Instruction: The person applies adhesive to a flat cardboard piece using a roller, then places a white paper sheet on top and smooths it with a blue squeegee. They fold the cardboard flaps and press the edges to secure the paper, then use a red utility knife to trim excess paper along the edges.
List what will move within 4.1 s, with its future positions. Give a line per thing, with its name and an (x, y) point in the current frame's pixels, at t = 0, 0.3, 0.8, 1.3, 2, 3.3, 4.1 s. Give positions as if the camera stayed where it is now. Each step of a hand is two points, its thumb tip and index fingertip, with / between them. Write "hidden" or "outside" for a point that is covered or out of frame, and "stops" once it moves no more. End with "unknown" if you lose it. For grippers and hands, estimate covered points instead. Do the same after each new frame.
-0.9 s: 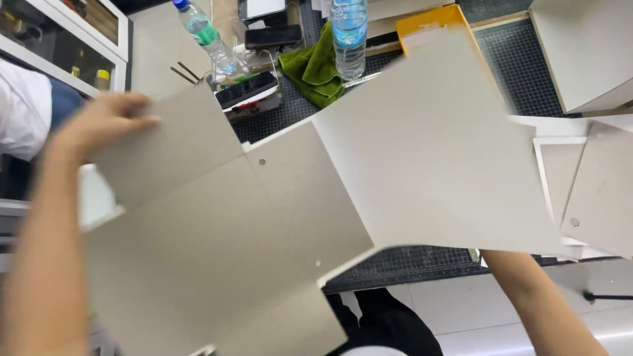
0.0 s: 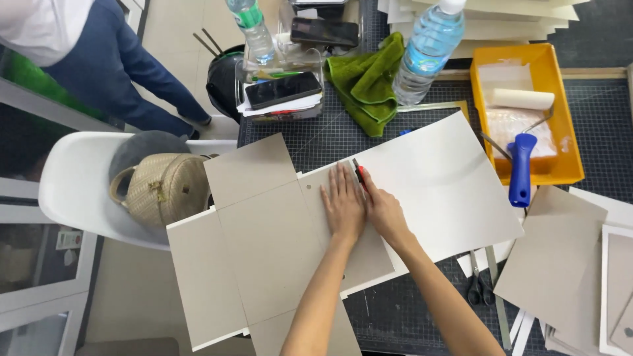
red utility knife: (361, 175) (355, 174) (363, 193) (390, 258) (464, 279) (474, 269) (371, 147)
white paper sheet: (440, 188) (440, 188) (440, 188) (440, 188) (431, 189) (449, 239) (450, 238)
left hand: (359, 190)/(348, 168) (358, 191)/(348, 169) (356, 192)/(348, 168) (357, 192)/(359, 171) (385, 239)/(389, 218) (382, 248)/(380, 226) (387, 243)/(389, 222)
right hand: (364, 193)/(362, 170) (361, 192)/(354, 169) (374, 215)/(363, 190) (405, 288)/(392, 257) (446, 289)/(454, 278) (480, 281)/(474, 257) (366, 114)/(361, 116)

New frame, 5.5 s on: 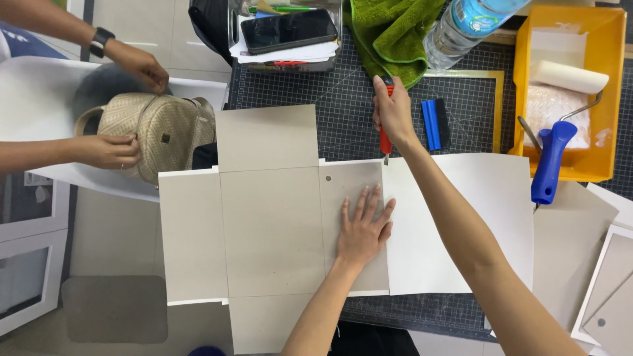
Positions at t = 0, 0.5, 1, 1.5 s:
red utility knife: (386, 121) (384, 120) (430, 106) (533, 299)
white paper sheet: (459, 224) (459, 224) (459, 224) (468, 236)
left hand: (390, 224)/(397, 201) (391, 223)/(397, 201) (394, 225)/(394, 202) (281, 346)/(315, 329)
right hand: (378, 77)/(374, 86) (379, 77)/(375, 87) (402, 106)/(417, 80) (526, 283)/(522, 263)

